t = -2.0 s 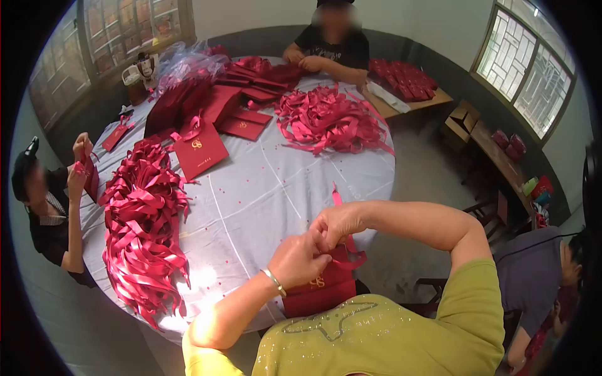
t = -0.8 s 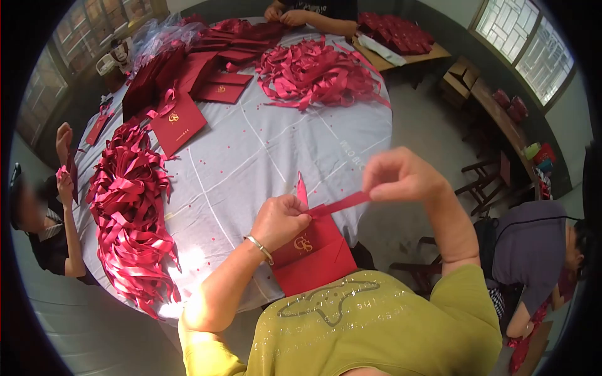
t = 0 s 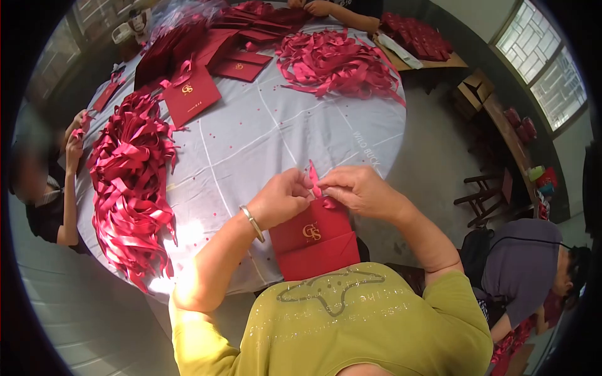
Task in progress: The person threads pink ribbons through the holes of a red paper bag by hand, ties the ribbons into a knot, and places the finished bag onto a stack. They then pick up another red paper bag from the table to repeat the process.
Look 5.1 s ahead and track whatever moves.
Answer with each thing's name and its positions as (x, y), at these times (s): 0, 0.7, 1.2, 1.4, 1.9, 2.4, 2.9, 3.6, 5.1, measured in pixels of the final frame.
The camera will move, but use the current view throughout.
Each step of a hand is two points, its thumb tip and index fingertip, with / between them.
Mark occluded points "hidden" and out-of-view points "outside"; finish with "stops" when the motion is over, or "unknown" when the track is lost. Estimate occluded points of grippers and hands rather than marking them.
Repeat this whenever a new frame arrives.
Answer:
red paper bag with gold logo: (314, 239) (316, 237) (323, 233) (320, 237) (317, 239) (318, 239) (316, 242) (332, 238) (334, 234)
pink satin ribbon: (318, 191) (320, 191) (319, 187) (315, 185) (318, 188) (321, 190) (339, 199) (349, 221) (332, 190)
left hand: (305, 202)/(311, 188) (295, 210)/(299, 203) (290, 211)/(295, 213) (289, 211)/(296, 214) (292, 213)/(298, 217) (294, 212)/(300, 217) (296, 212)/(305, 216) (313, 218)/(307, 211) (313, 220)/(306, 209)
right hand: (330, 190)/(321, 184) (335, 195)/(336, 193) (335, 184)/(328, 174) (317, 211)/(310, 202) (315, 216)/(312, 209) (315, 218)/(313, 214) (307, 222)/(309, 218) (324, 198)/(319, 196) (321, 164)/(320, 155)

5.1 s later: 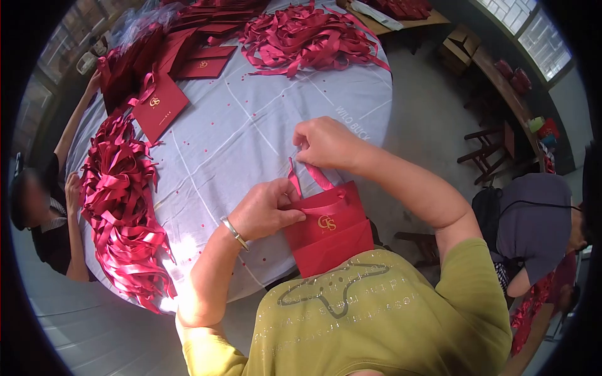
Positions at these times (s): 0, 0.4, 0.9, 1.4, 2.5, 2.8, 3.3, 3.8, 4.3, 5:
pink satin ribbon: (318, 179) (314, 177) (315, 175) (316, 182) (320, 183) (322, 177) (318, 173) (317, 176) (311, 181) (306, 177)
left hand: (301, 217)/(292, 206) (301, 219)/(291, 208) (302, 213)/(291, 203) (301, 218)/(293, 204) (305, 220)/(296, 207) (305, 222)/(296, 209) (303, 217)/(295, 206) (298, 195)/(295, 193) (297, 191)/(289, 195) (289, 183)/(282, 190)
right hand: (301, 152)/(300, 142) (301, 156)/(297, 153) (292, 159)/(294, 158) (292, 163)/(296, 167) (293, 155)/(293, 154) (297, 140)/(295, 135) (333, 125)/(336, 125) (378, 229)/(365, 220) (356, 243)/(349, 237) (357, 238)/(350, 233)

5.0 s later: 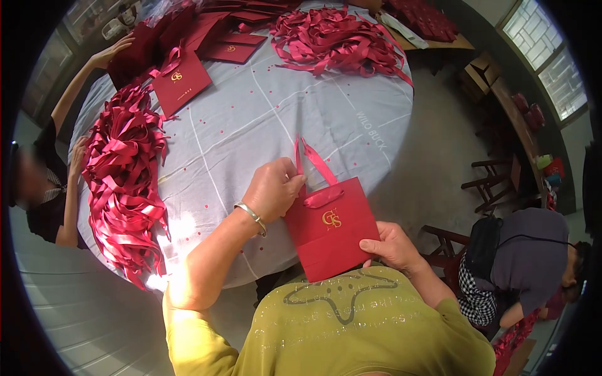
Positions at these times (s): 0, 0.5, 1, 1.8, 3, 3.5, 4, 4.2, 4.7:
red paper bag with gold logo: (332, 228) (376, 84) (273, 179) (284, 189) (296, 212) (292, 213) stops
pink satin ribbon: (320, 174) (302, 147) (282, 118) (276, 124) (283, 144) stops
pink satin ribbon: hidden hidden hidden hidden (330, 100) (333, 124) (335, 127) (335, 129) (338, 134)
left hand: (303, 176)/(294, 183) (248, 129)/(246, 135) (245, 143)/(238, 145) (275, 171)/(271, 157) (281, 177)/(280, 162) (282, 176)/(291, 172) (288, 179)/(296, 176) (288, 178)/(295, 176) (287, 179)/(290, 178)
right hand: (361, 241)/(354, 237) (400, 105)/(400, 98) (251, 210)/(255, 188) (272, 81)/(276, 78) (316, 139)/(316, 134) (313, 171)/(312, 164) (308, 175)/(310, 169) (306, 176)/(304, 170) (303, 177)/(305, 175)

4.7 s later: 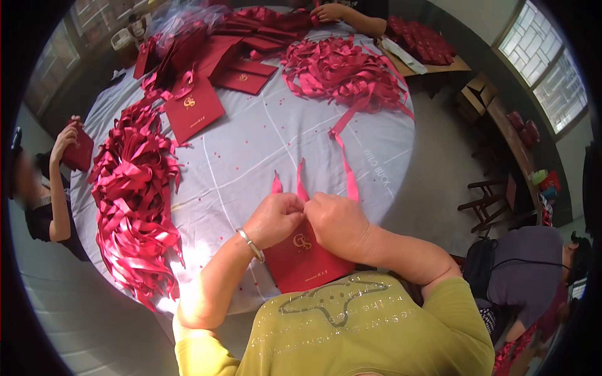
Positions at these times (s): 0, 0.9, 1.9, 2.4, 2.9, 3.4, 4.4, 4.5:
pink satin ribbon: (301, 184) (281, 193) (283, 192) stops
pink satin ribbon: (350, 177) (353, 211) (343, 209) (333, 210) (334, 210) (325, 217) (342, 209) (338, 212)
left hand: (302, 216)/(305, 214) (317, 224)/(305, 215) (317, 226)/(305, 218) (316, 226)/(305, 218) (317, 226)/(308, 218) (318, 225)/(311, 219) (314, 222)/(308, 216) (314, 221)/(308, 216)
right hand: (318, 215)/(320, 213) (315, 207)/(309, 203) (306, 192)/(301, 184) (303, 162)/(306, 157) (301, 160)/(307, 155) (338, 221)/(342, 211) (393, 210)/(375, 202) (374, 198)/(366, 196)

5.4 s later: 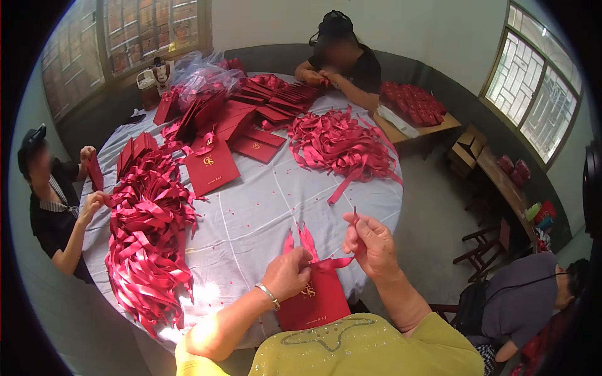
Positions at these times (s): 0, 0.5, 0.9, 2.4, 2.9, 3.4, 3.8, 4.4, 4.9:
red paper bag with gold logo: (311, 296) (312, 296) (314, 298) (311, 299) (317, 300) (319, 301) (328, 304) (332, 304) (334, 303)
pink satin ribbon: (337, 263) (312, 249) (317, 250) (315, 251) (316, 246) (328, 278) (336, 279) (337, 289) (324, 288)
left hand: (305, 269)/(307, 259) (305, 265)/(306, 255) (298, 276)/(301, 269) (293, 271)/(295, 275) (296, 272)/(295, 276) (298, 280)/(298, 275) (306, 286)/(300, 277) (314, 292)/(307, 279) (314, 290)/(313, 284)
right hand: (359, 222)/(344, 219) (322, 265)/(322, 260) (326, 269)/(326, 265) (307, 279)/(311, 277) (304, 276)/(310, 274) (305, 266)/(301, 264) (307, 277)/(309, 273) (308, 279)/(305, 276) (305, 251)/(305, 243)

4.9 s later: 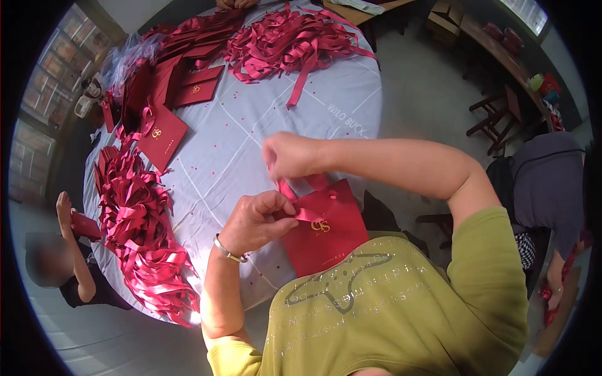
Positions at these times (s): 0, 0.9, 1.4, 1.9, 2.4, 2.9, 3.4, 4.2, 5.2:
red paper bag with gold logo: (324, 230) (318, 228) (320, 228) (319, 226) (320, 227) (322, 228) (322, 230) (321, 228) (306, 210)
pink satin ribbon: hidden (269, 178) (270, 176) (266, 174) (269, 174) (271, 174) (273, 174) (271, 174) (258, 163)
pink satin ribbon: (309, 212) (307, 199) (309, 197) (305, 196) (307, 200) (312, 201) (314, 200) (310, 198) (290, 179)
left hand: (295, 221)/(290, 214) (289, 218)/(282, 207) (291, 216)/(292, 201) (293, 209)/(288, 203) (291, 209)/(284, 201) (293, 208)/(287, 206) (293, 208)/(288, 206) (291, 209)/(285, 207) (272, 194)/(265, 184)
right hand: (274, 176)/(271, 166) (327, 180)/(325, 176) (321, 184)/(317, 180) (322, 193)/(325, 187) (257, 171)/(266, 163) (269, 157)/(277, 153) (287, 158)/(301, 152) (307, 172)/(323, 172) (321, 164)/(329, 155)

